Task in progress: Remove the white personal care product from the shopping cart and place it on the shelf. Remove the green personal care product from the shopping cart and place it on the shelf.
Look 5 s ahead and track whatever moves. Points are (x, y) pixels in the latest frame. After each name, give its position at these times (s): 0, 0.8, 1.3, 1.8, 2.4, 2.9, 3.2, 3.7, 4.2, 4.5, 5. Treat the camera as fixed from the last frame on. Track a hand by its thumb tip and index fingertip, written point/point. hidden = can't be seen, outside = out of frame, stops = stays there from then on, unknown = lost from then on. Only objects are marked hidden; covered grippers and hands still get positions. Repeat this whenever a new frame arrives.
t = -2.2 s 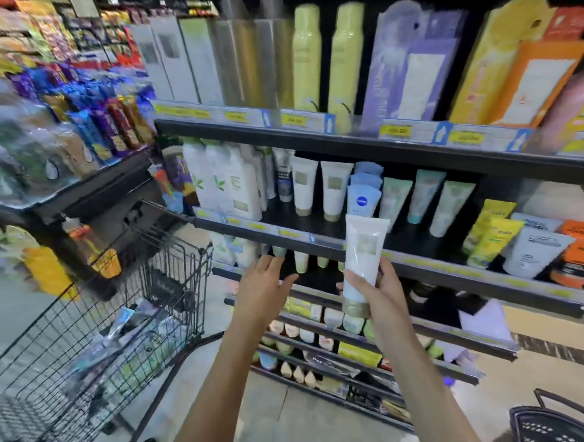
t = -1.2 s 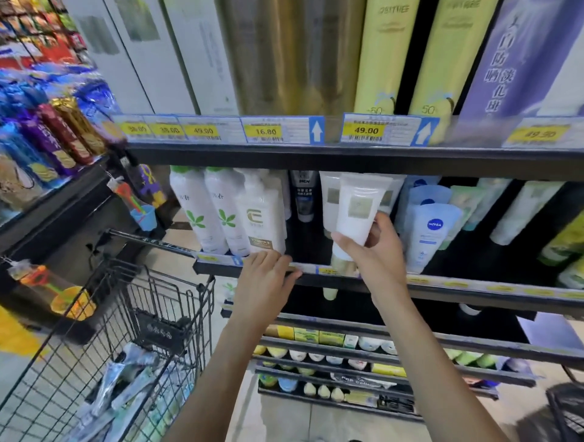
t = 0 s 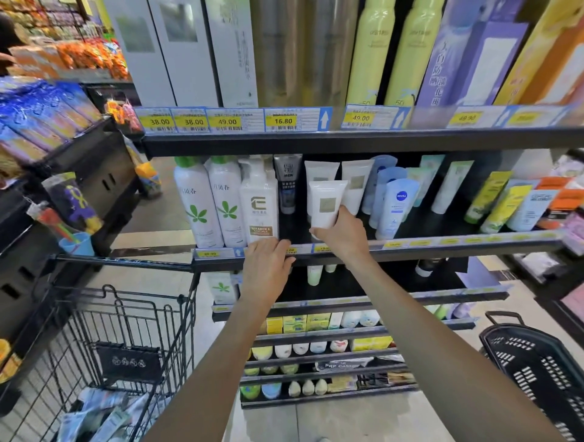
white tube with green top: hidden hidden hidden hidden (100, 440) (100, 440) (100, 440) (100, 440) outside (72, 433) (0, 403)
left hand: (290, 259)/(285, 247) (289, 258)/(285, 241) (227, 347)/(210, 337) outside outside outside outside outside outside outside outside
right hand: (311, 231)/(329, 215) (322, 237)/(338, 219) (272, 328)/(269, 306) outside/(123, 430) outside outside/(47, 434) (70, 439)/(62, 433) (112, 429)/(91, 437) (95, 436)/(88, 436) (62, 434)/(70, 427) outside

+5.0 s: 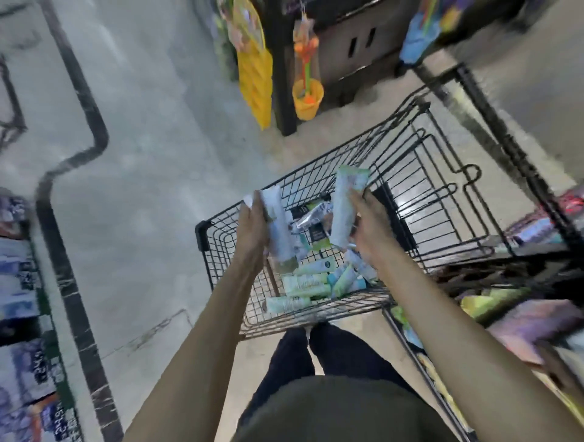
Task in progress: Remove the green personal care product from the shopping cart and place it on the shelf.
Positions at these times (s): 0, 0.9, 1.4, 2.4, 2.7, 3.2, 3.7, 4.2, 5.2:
white tube with gold square label: (276, 226) (464, 301) outside hidden hidden hidden hidden hidden hidden
white tube with green top: (347, 206) (576, 388) outside hidden hidden hidden hidden hidden hidden
left hand: (256, 188)/(266, 201) (494, 316)/(492, 277) outside unknown
right hand: (348, 191)/(341, 192) (538, 384)/outside outside unknown

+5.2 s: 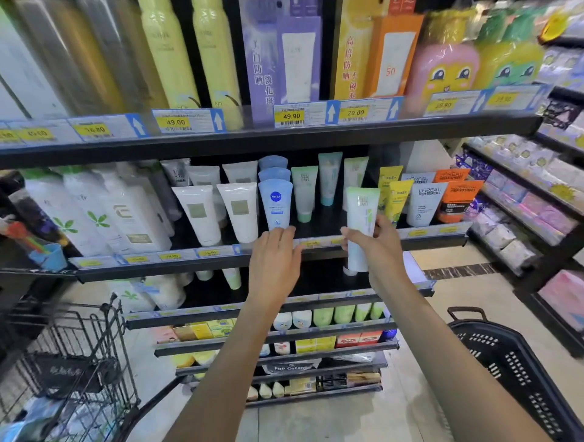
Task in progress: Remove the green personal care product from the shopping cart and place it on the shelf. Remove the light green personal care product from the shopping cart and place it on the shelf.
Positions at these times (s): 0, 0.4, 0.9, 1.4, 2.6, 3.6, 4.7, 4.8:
white tube with green top: (360, 229) (363, 198) (354, 200) (355, 196) (356, 192) hidden hidden hidden
left hand: (296, 246)/(288, 230) (304, 251)/(302, 240) (301, 249)/(301, 241) (299, 249)/(300, 241) (300, 252)/(300, 237) outside outside outside
right hand: (342, 229)/(357, 217) (345, 199)/(364, 187) (341, 209)/(358, 201) (342, 206)/(358, 203) (346, 215)/(358, 213) outside/(175, 428) outside outside

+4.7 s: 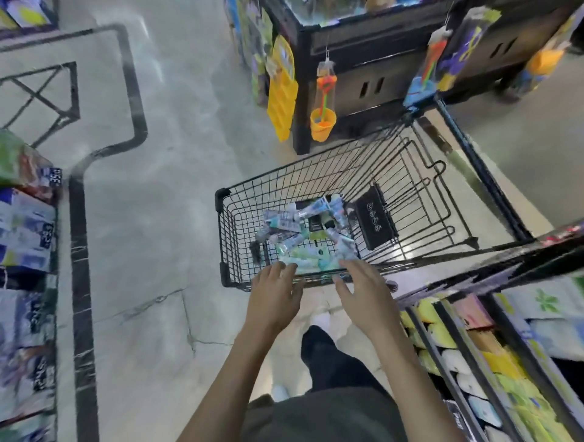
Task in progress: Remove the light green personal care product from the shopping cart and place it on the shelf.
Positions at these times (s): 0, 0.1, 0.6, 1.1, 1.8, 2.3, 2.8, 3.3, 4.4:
light green tube with dark round logo: (301, 262) (301, 262) (301, 262) (301, 262) (297, 256) (293, 241) (289, 205) (317, 192) outside
light green tube with dark round logo: (307, 252) (307, 252) (307, 252) (307, 252) (307, 246) (317, 229) (329, 202) (356, 192) outside
left hand: (300, 282)/(292, 269) (299, 269)/(292, 255) (298, 256)/(290, 250) (282, 267)/(281, 258) (284, 260)/(288, 254) (292, 250)/(291, 240) (284, 197)/(282, 198) (320, 156)/(317, 162) outside
right hand: (337, 276)/(340, 259) (334, 257)/(335, 243) (321, 243)/(319, 237) (318, 253)/(314, 242) (314, 248)/(315, 242) (318, 229)/(322, 226) (327, 191)/(326, 192) (343, 196)/(352, 177) outside

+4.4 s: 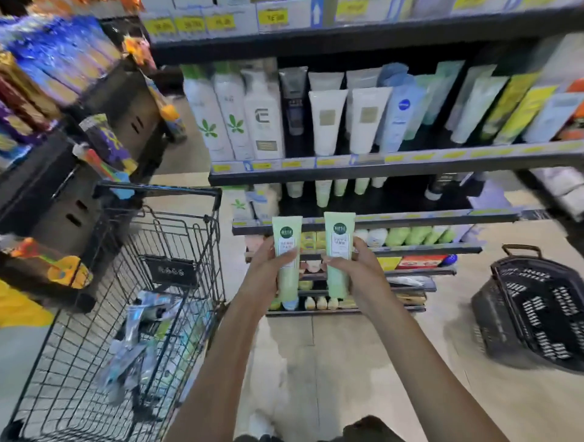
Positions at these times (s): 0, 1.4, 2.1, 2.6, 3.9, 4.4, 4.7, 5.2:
light green tube with dark round logo: (287, 258) (349, 201) (346, 191) stops
light green tube with dark round logo: (339, 253) (389, 210) (388, 207) (388, 213) (371, 189) (368, 190) (367, 187) (366, 186)
left hand: (297, 255)/(294, 243) (356, 203)/(346, 196) (353, 196)/(338, 187) (350, 193)/(335, 184) (341, 222)/(331, 218) stops
right hand: (322, 261)/(332, 241) (377, 216)/(379, 205) (377, 212)/(379, 201) (375, 219)/(378, 207) (358, 192)/(371, 179) (357, 197)/(369, 186) stops

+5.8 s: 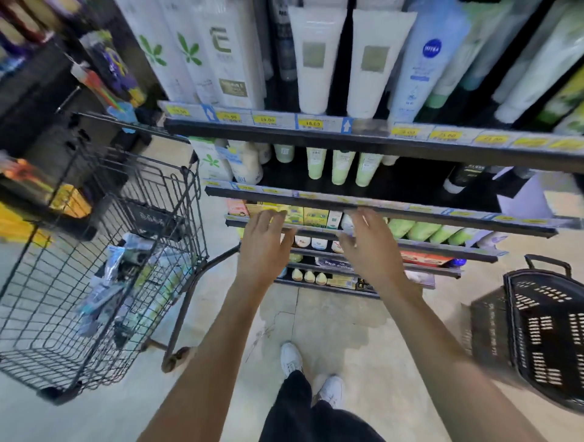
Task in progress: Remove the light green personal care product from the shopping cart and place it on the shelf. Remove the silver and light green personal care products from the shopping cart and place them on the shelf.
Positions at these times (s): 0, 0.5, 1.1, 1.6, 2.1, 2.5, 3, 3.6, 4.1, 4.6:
pale teal tube with green cap: hidden hidden hidden (124, 298) (124, 298) (124, 298) (124, 298) (93, 292) (2, 272) outside
silver tube with orange stripe: hidden hidden hidden (169, 259) (169, 259) (169, 259) (169, 260) (145, 256) (81, 234) (59, 209)
left hand: (290, 229)/(280, 217) (189, 296)/(177, 283) (71, 337)/(60, 330) (63, 298)/(52, 297) (89, 293)/(82, 297) (122, 307)/(113, 300) (122, 315)/(114, 302) (86, 292)/(87, 292) outside outside
right hand: (341, 232)/(351, 215) (227, 283)/(225, 259) (107, 303)/(110, 283) (84, 252)/(85, 244) (104, 255)/(105, 252) (139, 258)/(140, 256) (152, 264)/(153, 256) (124, 256)/(114, 254) (55, 240)/(38, 230) outside

